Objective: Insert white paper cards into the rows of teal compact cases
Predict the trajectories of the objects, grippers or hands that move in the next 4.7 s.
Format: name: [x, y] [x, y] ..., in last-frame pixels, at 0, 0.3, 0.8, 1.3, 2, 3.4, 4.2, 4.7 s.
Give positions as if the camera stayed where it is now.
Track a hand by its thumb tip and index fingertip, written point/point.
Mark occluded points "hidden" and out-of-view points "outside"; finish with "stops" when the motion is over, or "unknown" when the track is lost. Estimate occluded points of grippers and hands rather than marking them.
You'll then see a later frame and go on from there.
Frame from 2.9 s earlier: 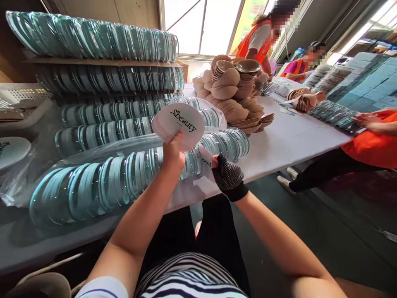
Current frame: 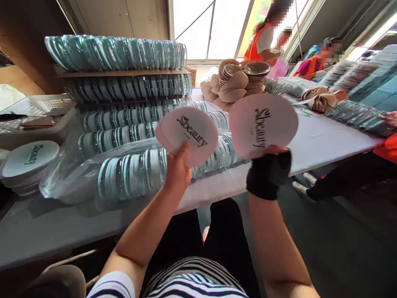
stack of white oval cards: [187, 136] [203, 122] [192, 125] [192, 125] [196, 123] [180, 126] [172, 129] [172, 130]
white oval beauty card: [263, 126] [236, 173] [215, 160] hidden hidden hidden hidden hidden
white oval beauty card: hidden hidden hidden hidden hidden [220, 176] [196, 158] hidden
left hand: [189, 142]/[181, 134] [202, 122]/[196, 117] [193, 127]/[187, 123] [192, 128]/[186, 124] [200, 128]/[195, 126] [176, 129]/[175, 123] [171, 132]/[169, 126] [169, 132]/[168, 126]
right hand: [267, 149]/[258, 147] [255, 177]/[252, 171] [221, 159]/[223, 157] [212, 160]/[211, 162] [222, 132]/[221, 131] [236, 189]/[236, 190] [199, 162]/[201, 160] [192, 156]/[194, 160]

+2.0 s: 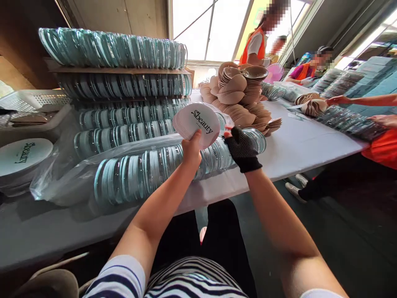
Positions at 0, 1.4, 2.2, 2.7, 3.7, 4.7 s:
stack of white oval cards: [197, 125] [181, 127] [173, 130] [172, 131] [174, 134] [152, 134]
white oval beauty card: hidden [220, 178] [196, 160] hidden hidden hidden
white oval beauty card: hidden hidden hidden hidden [186, 131] [183, 161]
left hand: [200, 130]/[195, 128] [177, 130]/[175, 125] [171, 133]/[169, 127] [170, 134]/[168, 127] [176, 136]/[176, 133] [149, 138]/[146, 131]
right hand: [223, 134]/[221, 134] [236, 191]/[235, 191] [199, 164]/[201, 161] [192, 158]/[193, 162] [201, 142]/[205, 123] [186, 166]/[189, 164]

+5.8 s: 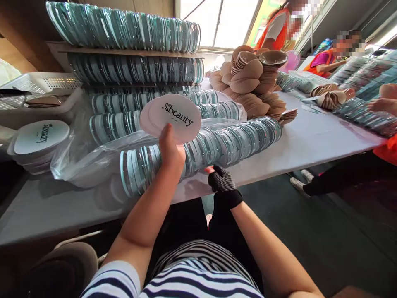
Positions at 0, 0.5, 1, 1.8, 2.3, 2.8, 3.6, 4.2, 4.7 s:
stack of white oval cards: [171, 118] [174, 119] [181, 120] [128, 117] [136, 122] [139, 123] [135, 122] [135, 118] [133, 118]
white oval beauty card: hidden hidden hidden [212, 182] [187, 155] [180, 151] hidden hidden hidden
white oval beauty card: hidden hidden hidden hidden hidden hidden [147, 122] [190, 192] [176, 172]
left hand: [171, 123]/[168, 117] [174, 121]/[168, 114] [183, 122]/[176, 118] [127, 121]/[122, 113] [137, 123]/[133, 116] [140, 124]/[134, 117] [142, 123]/[136, 117] [134, 120]/[130, 114] [132, 119]/[130, 114]
right hand: [207, 165]/[204, 167] [196, 172]/[199, 174] [220, 130]/[218, 121] [226, 184]/[223, 175] [192, 163]/[195, 159] [183, 157]/[183, 159] [166, 134]/[168, 112] [202, 198]/[196, 185] [182, 171]/[180, 159]

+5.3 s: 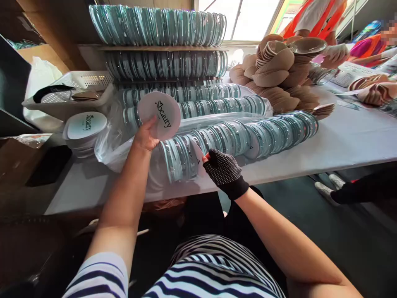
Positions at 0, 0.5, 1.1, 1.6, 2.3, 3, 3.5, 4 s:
stack of white oval cards: [159, 115] [160, 115] [153, 114] [147, 119] [153, 112] [56, 100] [71, 123] [71, 123]
white oval beauty card: hidden hidden hidden hidden [167, 113] [234, 143] [203, 180] [197, 182]
left hand: [156, 116]/[158, 110] [156, 115]/[156, 110] [155, 117]/[149, 109] [154, 120]/[146, 113] [159, 118]/[148, 112] [33, 76]/[74, 90] [169, 147]/[168, 133] [169, 151]/[169, 142]
right hand: [205, 156]/[205, 159] [202, 158]/[201, 161] [203, 160]/[201, 163] [195, 154]/[194, 161] [187, 127]/[188, 105] [242, 148]/[248, 135] [216, 189]/[209, 166] [202, 182]/[191, 162]

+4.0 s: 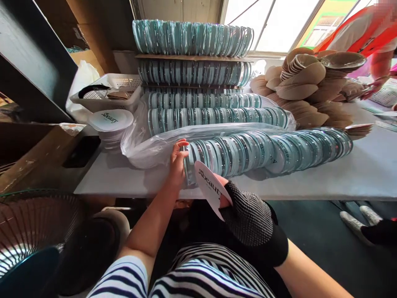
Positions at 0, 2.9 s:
long row of teal compact cases: [267, 152] [283, 163]
left hand: [186, 153]/[187, 145] [195, 165]/[191, 147]
right hand: [217, 188]/[207, 166] [262, 176]/[260, 174]

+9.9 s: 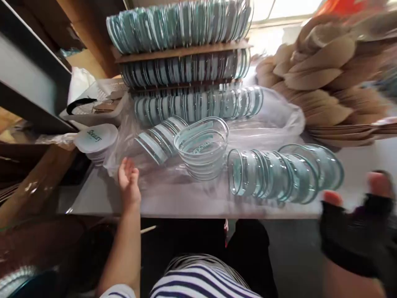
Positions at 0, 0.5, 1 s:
bunch of teal compact cases: [284, 174] [277, 184] [288, 175]
bunch of teal compact cases: [203, 149] [209, 151] [208, 168]
left hand: [137, 171]/[127, 159] [203, 154]/[198, 135] [190, 188]/[187, 173]
right hand: [299, 195]/[352, 174] [237, 207]/[237, 190] [348, 177]/[368, 162]

